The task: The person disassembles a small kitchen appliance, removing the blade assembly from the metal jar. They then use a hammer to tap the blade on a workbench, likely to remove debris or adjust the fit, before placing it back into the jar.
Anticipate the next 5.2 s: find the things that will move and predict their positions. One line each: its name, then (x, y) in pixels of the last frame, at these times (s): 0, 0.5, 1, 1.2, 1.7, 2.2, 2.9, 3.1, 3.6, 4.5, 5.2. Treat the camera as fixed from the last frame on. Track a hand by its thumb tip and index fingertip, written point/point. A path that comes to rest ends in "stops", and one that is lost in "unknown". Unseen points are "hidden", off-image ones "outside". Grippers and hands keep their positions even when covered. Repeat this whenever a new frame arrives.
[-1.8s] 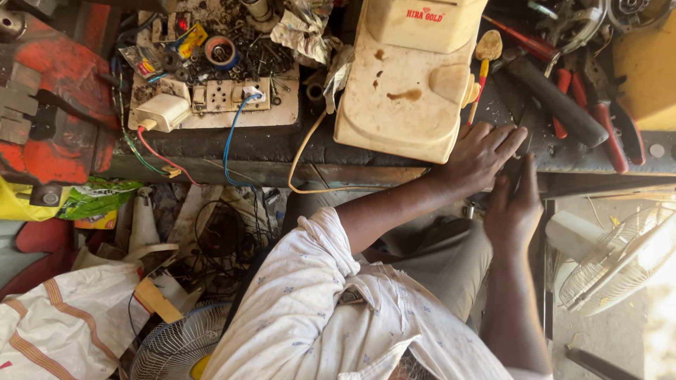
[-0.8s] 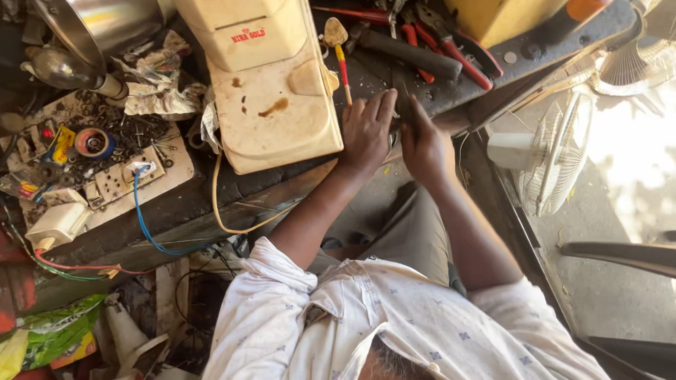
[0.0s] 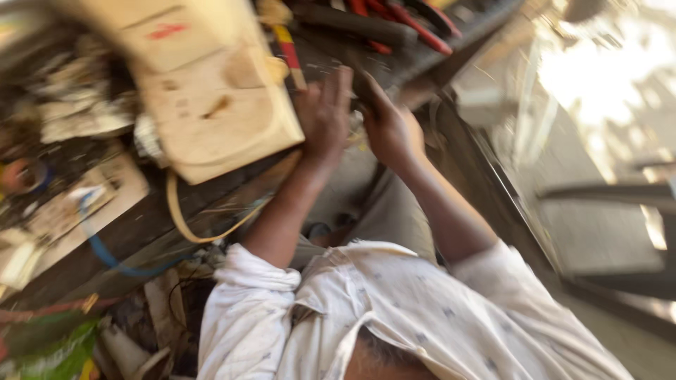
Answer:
flat dark metal file: (362, 88) (372, 94) (368, 107) (363, 80) (362, 80) (369, 87) (371, 105) (367, 81) (365, 80) (377, 172) (383, 179)
left hand: (347, 95)/(348, 65) (361, 101)/(354, 66) (359, 99)/(351, 66) (357, 106)/(348, 70) (352, 102)/(347, 70) (358, 102)/(346, 67) (367, 106)/(349, 68) (368, 107)/(349, 69) (363, 104)/(347, 67) (342, 95)/(335, 62) (346, 83)/(350, 63)
right hand: (367, 113)/(369, 81) (372, 110)/(373, 77) (370, 119)/(375, 86) (368, 108)/(372, 74) (367, 102)/(370, 70) (366, 97)/(368, 64) (373, 116)/(373, 83) (370, 99)/(372, 67) (368, 102)/(371, 69) (381, 186)/(383, 159) (386, 196)/(388, 169)

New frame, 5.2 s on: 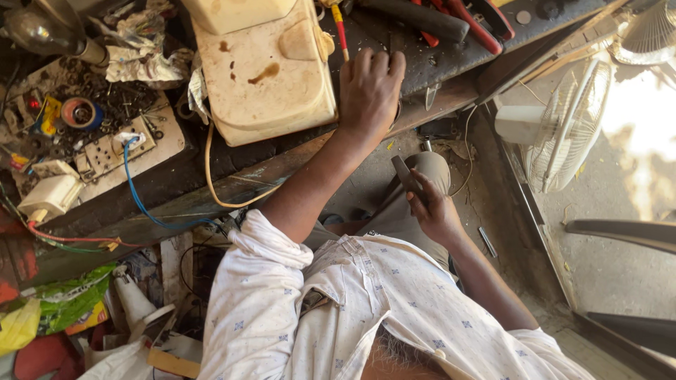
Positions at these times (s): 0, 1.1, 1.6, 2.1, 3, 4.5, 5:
flat dark metal file: (409, 179) (407, 185) (404, 180) (404, 182) (414, 153) (396, 78) (396, 78)
small metal mixer blade assembly: hidden (397, 82) (404, 74) (393, 58) hidden (382, 85) (382, 84)
left hand: (387, 77)/(393, 58) (389, 70)/(401, 61) (406, 71)/(409, 66) (396, 57)/(402, 48) unknown
right hand: (410, 196)/(414, 171) (408, 201)/(411, 177) (407, 198)/(411, 174) (408, 198)/(411, 172) (416, 171)/(423, 144) (395, 95)/(407, 66) (393, 94)/(405, 68)

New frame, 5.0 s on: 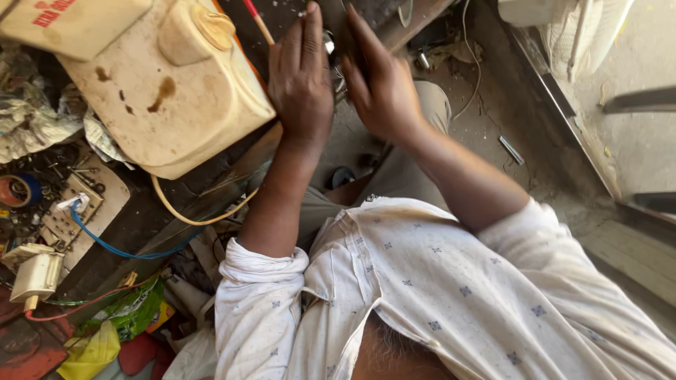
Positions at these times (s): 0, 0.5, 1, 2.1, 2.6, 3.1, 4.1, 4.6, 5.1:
flat dark metal file: (340, 32) (350, 52) (349, 46) (346, 47) (339, 42) (342, 46) (345, 48) (343, 40) (337, 30)
left hand: (316, 39)/(310, 3) (312, 43)/(310, 5) (316, 44)/(313, 9) (315, 51)/(311, 9) (313, 48)/(307, 5) (312, 50)/(306, 9) (315, 56)/(307, 14) (314, 58)/(309, 13) (317, 50)/(308, 10)
right hand: (345, 56)/(348, 12) (362, 77)/(356, 27) (359, 63)/(349, 35) (354, 67)/(351, 21) (348, 65)/(345, 20) (353, 69)/(349, 19) (354, 71)/(344, 38) (354, 67)/(350, 20) (346, 49)/(338, 19)

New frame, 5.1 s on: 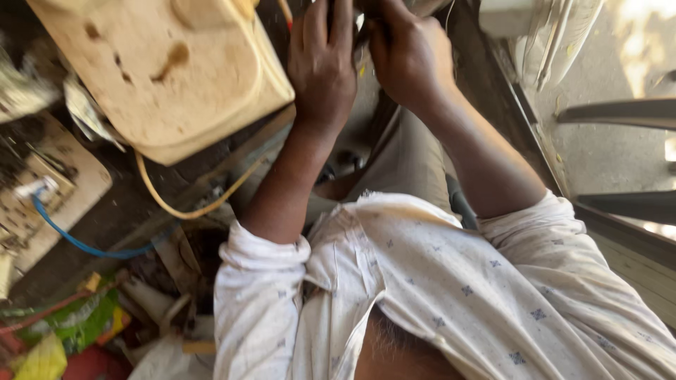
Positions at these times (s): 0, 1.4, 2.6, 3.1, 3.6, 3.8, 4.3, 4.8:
flat dark metal file: (368, 8) outside outside outside outside outside outside outside
small metal mixer blade assembly: hidden (349, 20) (353, 14) (347, 7) (343, 2) outside outside outside
left hand: (341, 28)/outside (334, 21)/outside (339, 20)/outside (336, 10)/outside (330, 5)/outside (328, 8)/outside (343, 2)/outside (352, 6)/outside
right hand: (374, 30)/outside (364, 16)/outside (366, 32)/outside (365, 16)/outside (367, 29)/outside (366, 19)/outside (375, 6)/outside (379, 17)/outside

